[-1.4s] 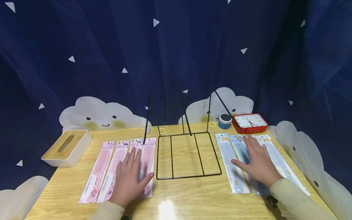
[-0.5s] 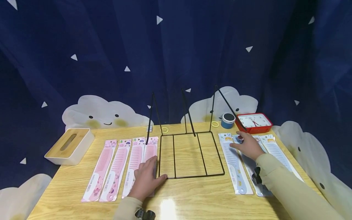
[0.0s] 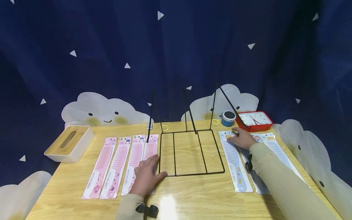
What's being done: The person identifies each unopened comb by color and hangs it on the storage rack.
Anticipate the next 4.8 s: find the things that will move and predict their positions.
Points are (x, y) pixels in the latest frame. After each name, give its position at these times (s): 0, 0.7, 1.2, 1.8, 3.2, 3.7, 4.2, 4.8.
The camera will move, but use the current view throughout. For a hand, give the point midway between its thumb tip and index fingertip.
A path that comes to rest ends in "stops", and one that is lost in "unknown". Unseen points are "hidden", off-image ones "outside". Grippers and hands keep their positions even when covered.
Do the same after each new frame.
packaged pale blue wide-tooth comb: (235, 161) (235, 161) (234, 165) (236, 163) (200, 167) (196, 157) (190, 141) (187, 124)
right hand: (232, 134) (232, 136) (230, 139) (232, 131) (205, 136) (202, 129) (197, 115) (194, 101)

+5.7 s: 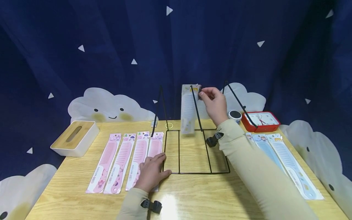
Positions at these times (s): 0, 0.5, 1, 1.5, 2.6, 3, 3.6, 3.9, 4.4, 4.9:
packaged blue fine-tooth comb: (259, 163) (259, 163) (259, 163) (259, 163) (260, 165) (256, 164) (234, 163) (223, 167) (209, 174) (205, 166)
right hand: (202, 92) (218, 104) (237, 118) (251, 134) (250, 137) (249, 130) (234, 125) (227, 129) (214, 136) (211, 131)

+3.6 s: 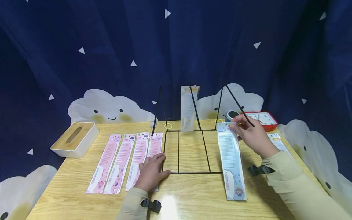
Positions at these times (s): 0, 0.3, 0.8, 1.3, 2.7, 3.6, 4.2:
packaged blue fine-tooth comb: (232, 161) (220, 165) (206, 171) (203, 164) (194, 129) (189, 116) (190, 115)
right hand: (231, 125) (225, 128) (212, 135) (209, 130) (199, 101) (198, 94) (215, 106)

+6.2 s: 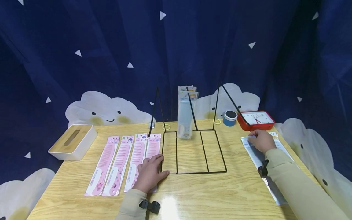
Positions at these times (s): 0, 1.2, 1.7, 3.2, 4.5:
packaged blue fine-tooth comb: (263, 169) (230, 165) (206, 163) (194, 144) (188, 123)
right hand: (251, 138) (220, 131) (203, 135) (199, 123) (196, 106)

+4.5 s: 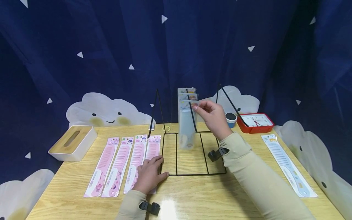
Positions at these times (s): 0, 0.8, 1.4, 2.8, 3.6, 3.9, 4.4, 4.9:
packaged pale blue wide-tooth comb: (287, 166) (287, 166) hidden (278, 171) (246, 171) (234, 170) (220, 171) (205, 172)
right hand: (196, 108) (230, 128) (260, 134) (267, 145) (234, 139) (225, 140) (219, 144) (203, 143)

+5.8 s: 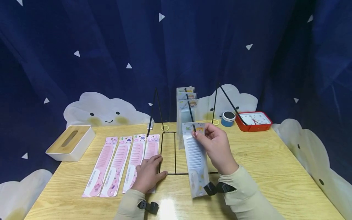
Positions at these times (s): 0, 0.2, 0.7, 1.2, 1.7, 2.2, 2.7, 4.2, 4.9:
packaged pale blue wide-tooth comb: (196, 159) (194, 154) (192, 142) (190, 135) stops
right hand: (195, 132) (194, 127) (193, 120) (195, 122) (203, 130) (212, 145) (218, 158) stops

